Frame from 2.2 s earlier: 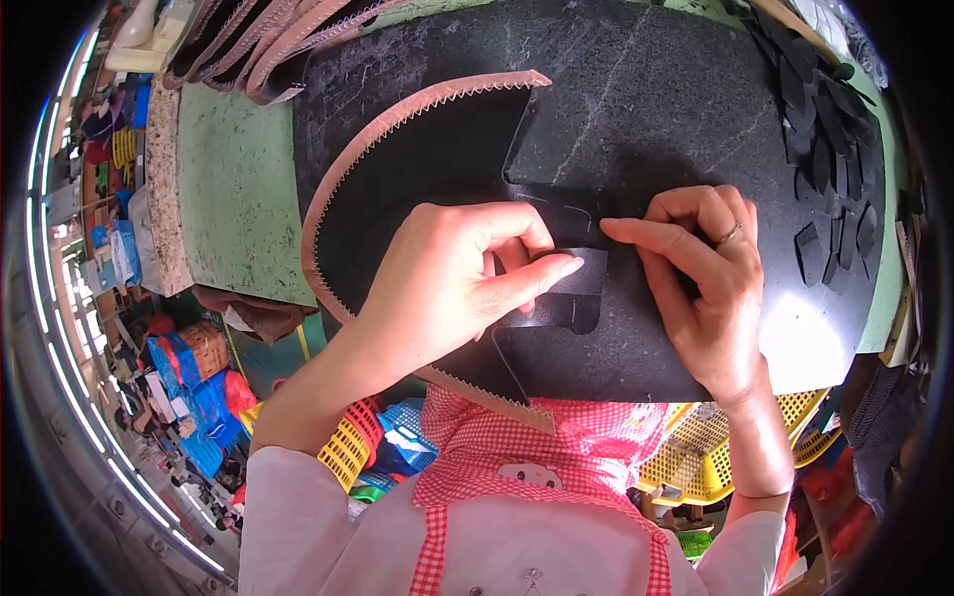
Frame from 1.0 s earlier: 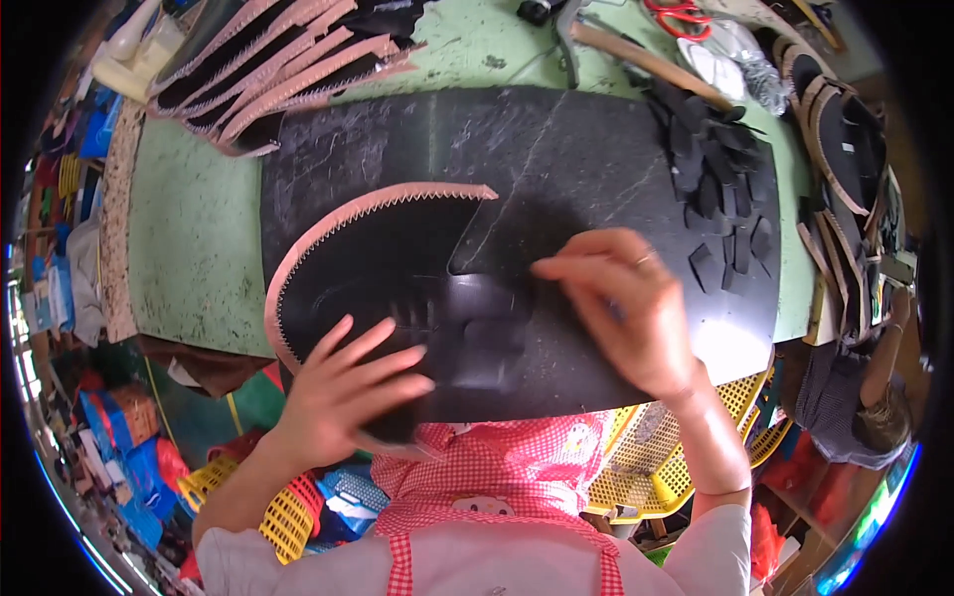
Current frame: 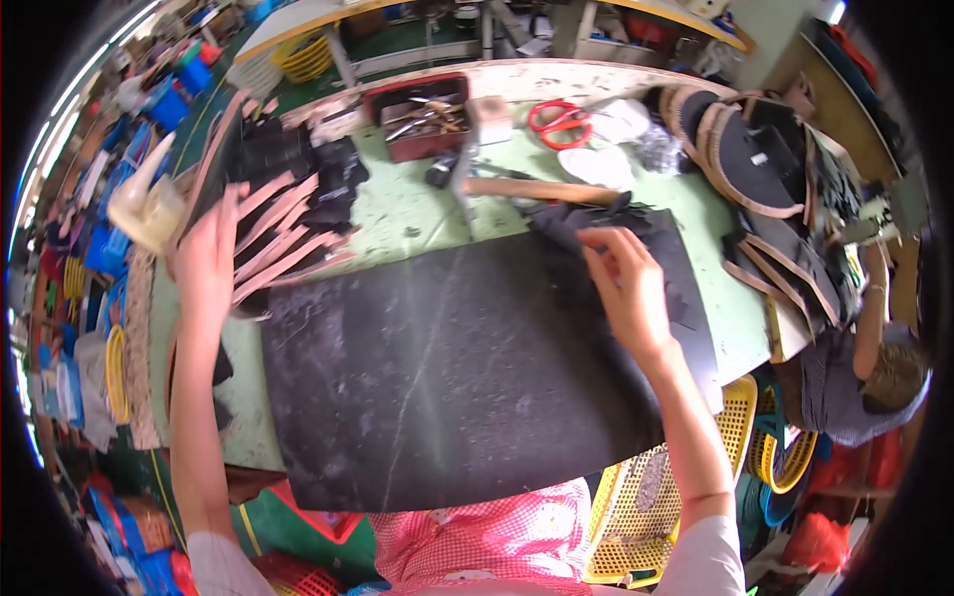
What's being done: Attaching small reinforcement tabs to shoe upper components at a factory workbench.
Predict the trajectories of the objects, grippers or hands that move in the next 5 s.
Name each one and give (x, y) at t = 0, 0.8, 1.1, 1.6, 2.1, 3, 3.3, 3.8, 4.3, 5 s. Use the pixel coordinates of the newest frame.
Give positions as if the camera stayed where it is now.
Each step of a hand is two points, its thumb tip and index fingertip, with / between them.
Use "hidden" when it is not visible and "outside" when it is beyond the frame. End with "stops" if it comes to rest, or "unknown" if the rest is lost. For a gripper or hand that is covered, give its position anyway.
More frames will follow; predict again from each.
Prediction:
black shoe upper with pink trim: (227, 156) (396, 386) (396, 386) (396, 386) (396, 386) (396, 386) (377, 407) (207, 425) (194, 381) (194, 381)
small black reinforcement tab: hidden (593, 357) (520, 450) (497, 425) (497, 424) (483, 414) (469, 413) hidden hidden hidden
left hand: (238, 215)/(240, 191) (427, 471)/(429, 461) (490, 467)/(480, 452) (473, 420)/(463, 429) (475, 418)/(465, 426) (434, 510)/(448, 442) (394, 512)/(412, 479) (187, 464)/(204, 469) (213, 271)/(187, 216) (307, 275)/(326, 226)
right hand: (588, 258)/(588, 239) (581, 362)/(593, 347) (525, 453)/(527, 441) (540, 404)/(522, 391) (540, 405)/(521, 391) (534, 430)/(497, 412) (601, 357)/(592, 344) (600, 351)/(596, 346) (604, 356)/(602, 340) (598, 356)/(595, 344)

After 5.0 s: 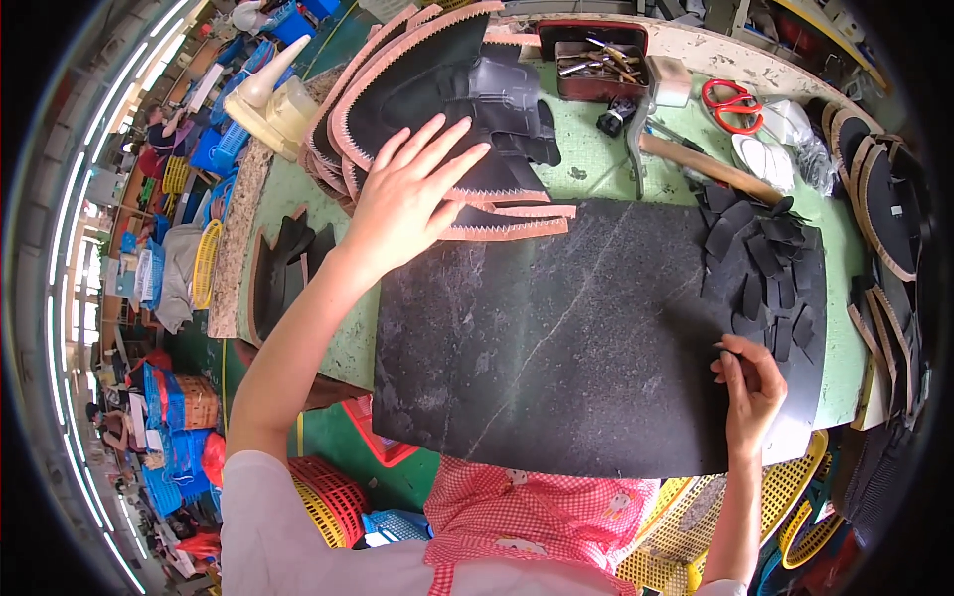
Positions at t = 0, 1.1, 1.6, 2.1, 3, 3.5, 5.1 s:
black shoe upper with pink trim: (432, 97) (554, 309) (554, 309) (554, 309) (554, 309) (198, 292) hidden
black shoe upper with pink trim: hidden (470, 148) (470, 148) (470, 148) (470, 148) (470, 148) (468, 209)
small black reinforcement tab: (724, 352) (645, 384) (639, 385) (643, 383) (627, 376) hidden hidden
small black reinforcement tab: hidden hidden hidden hidden hidden (751, 291) (735, 305)
left hand: (450, 193)/(482, 147) (629, 383)/(614, 386) (630, 380)/(614, 389) (635, 380)/(618, 387) (523, 480)/(570, 403) (220, 365)/(206, 326) (395, 314)/(441, 275)
right hand: (722, 355)/(724, 341) (684, 374)/(678, 355) (675, 378)/(670, 360) (676, 377)/(671, 359) (667, 402)/(645, 376) (745, 307)/(759, 273) (742, 325)/(752, 314)

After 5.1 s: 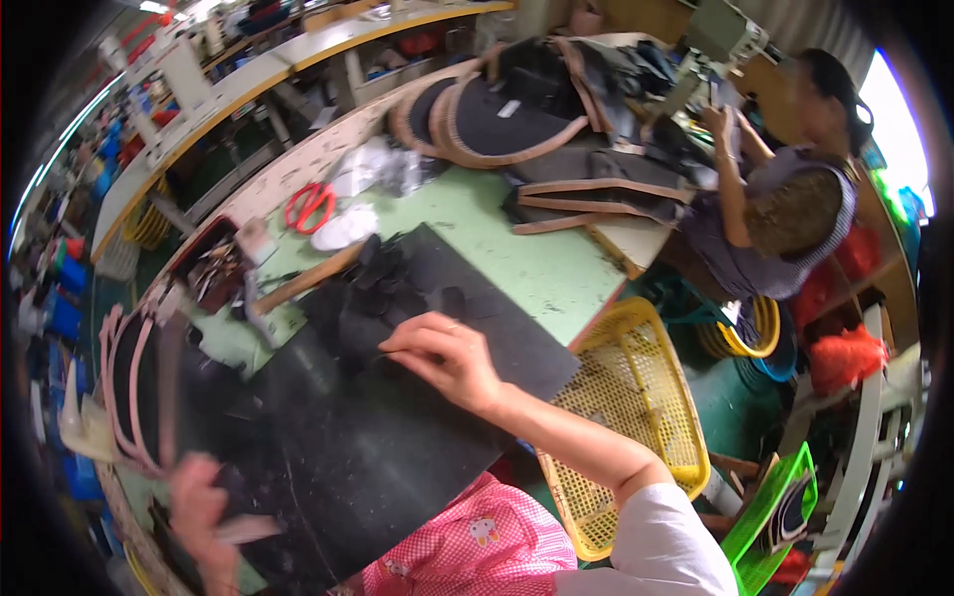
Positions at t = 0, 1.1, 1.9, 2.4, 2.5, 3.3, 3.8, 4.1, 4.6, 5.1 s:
black shoe upper with pink trim: (201, 432) (280, 472) (280, 472) (280, 472) (280, 472) (281, 529) (188, 546) stops
black shoe upper with pink trim: hidden (189, 410) (189, 410) (189, 410) (189, 410) (189, 410) (185, 407) (220, 443) (265, 499) (287, 506)
small black reinforcement tab: (373, 355) (368, 472) (371, 471) (375, 472) (373, 471) hidden hidden hidden hidden hidden
small black reinforcement tab: hidden hidden hidden hidden hidden hidden (395, 378) (421, 347) (414, 378) (371, 512)
left hand: (210, 516)/(210, 481) (355, 480)/(348, 489) (358, 481)/(353, 490) (361, 482)/(356, 491) (360, 482)/(355, 490) (273, 590)/(268, 568) (213, 474)/(209, 428) (260, 509)/(279, 498) (355, 540)/(347, 499) (363, 521)/(351, 528)
right hand: (396, 358)/(391, 346) (396, 441)/(373, 439) (400, 441)/(373, 438) (394, 445)/(372, 440) (392, 452)/(370, 441) (430, 345)/(409, 331) (402, 384)/(409, 376) (424, 349)/(422, 338) (418, 369)/(413, 358) (391, 487)/(376, 482)

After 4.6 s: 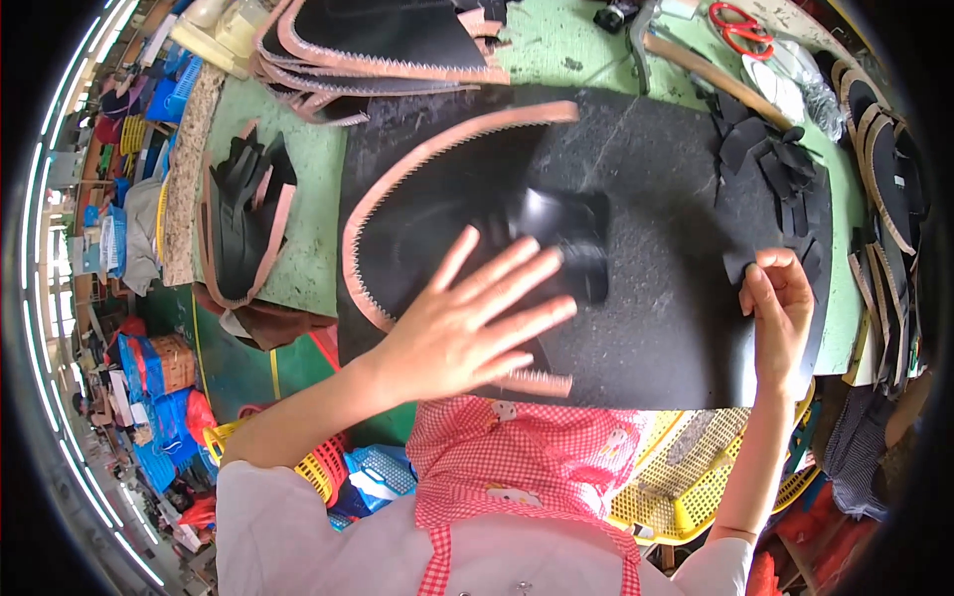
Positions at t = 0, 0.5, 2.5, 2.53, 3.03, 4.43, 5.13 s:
black shoe upper with pink trim: (455, 231) (484, 263) (208, 209) (239, 201) (240, 209) stops
black shoe upper with pink trim: (380, 27) (380, 27) (380, 27) (380, 27) outside (542, 240) (542, 240)
small black reinforcement tab: (738, 268) (600, 359) hidden hidden hidden hidden hidden
small black reinforcement tab: hidden hidden hidden hidden (783, 245) (635, 334) (635, 332)
left hand: (513, 358)/(564, 312) (575, 359)/(553, 356) (209, 289)/(189, 254) (238, 276)/(220, 237) (399, 25)/(399, 4) (614, 325)/(600, 332) (613, 324)/(599, 328)
right hand: (751, 268)/(757, 255) (636, 348)/(632, 331) (797, 284)/(809, 252) (791, 281)/(802, 248) (774, 257)/(783, 236) (683, 327)/(676, 308) (667, 331)/(673, 312)

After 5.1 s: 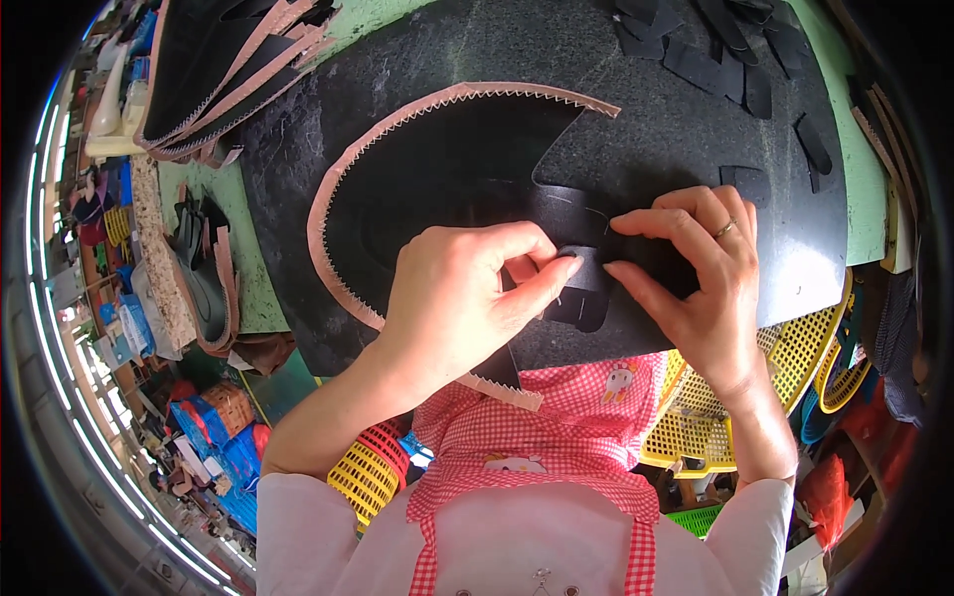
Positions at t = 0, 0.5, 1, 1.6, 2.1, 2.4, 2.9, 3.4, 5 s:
black shoe upper with pink trim: (429, 194) (429, 194) (126, 265) (201, 267) stops
black shoe upper with pink trim: (209, 60) (209, 60) (209, 60) (173, 66) (419, 180) (419, 180) (419, 180) (419, 180) (191, 348)
small black reinforcement tab: (586, 268) (566, 256) hidden hidden hidden hidden hidden hidden hidden
small black reinforcement tab: (744, 183) (744, 183) (752, 193) (723, 177) (513, 285) (562, 271) (567, 257) (566, 257) hidden
left hand: (557, 266)/(541, 274) (471, 384)/(509, 300) (177, 357)/(158, 346) (204, 97)/(203, 69) (517, 312)/(490, 281) (540, 264)/(518, 273) (542, 258)/(524, 263) (540, 256)/(524, 259) (194, 394)/(181, 373)
right hand: (630, 257)/(627, 232) (645, 289)/(593, 261) (756, 205)/(754, 187) (716, 197)/(732, 182) (592, 274)/(582, 212) (638, 233)/(621, 212) unknown

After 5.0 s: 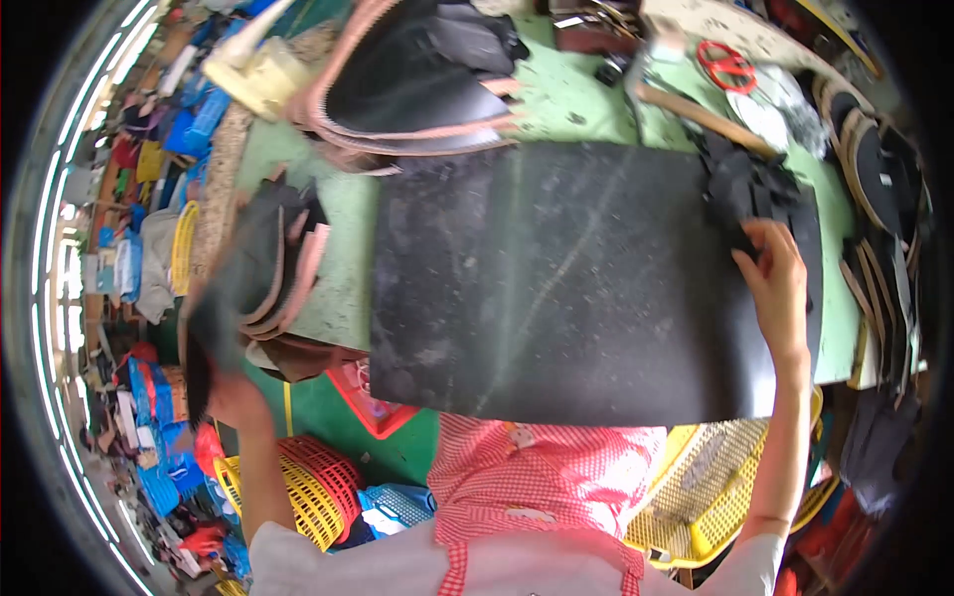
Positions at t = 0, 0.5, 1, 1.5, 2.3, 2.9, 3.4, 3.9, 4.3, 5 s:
black shoe upper with pink trim: (221, 320) (257, 253) stops
black shoe upper with pink trim: (410, 74) (388, 56) (527, 302) (535, 274) (535, 274) (535, 274) (535, 274) (535, 274) (535, 274) (532, 286)
black shoe upper with tan trim: hidden hidden (624, 209) (653, 230) stops
small black reinforcement tab: (739, 241) (734, 278) (740, 280) (645, 367) (622, 355) (622, 356) (623, 351) stops
left hand: (220, 366)/(216, 340) (448, 125)/(457, 58) (501, 435)/(554, 400) (627, 361)/(614, 355) (601, 347)/(590, 350) (606, 348)/(593, 352) (605, 344)/(594, 333) (555, 416)/(597, 352) (561, 395)/(607, 356) (481, 366)/(521, 307)
right hand: (742, 257)/(748, 234) (727, 287)/(729, 270) (740, 294)/(740, 275) (666, 354)/(663, 332) (667, 340)/(655, 324) (650, 359)/(655, 327) (667, 356)/(660, 338) (682, 350)/(672, 336) (652, 354)/(664, 345) (662, 358)/(664, 343)

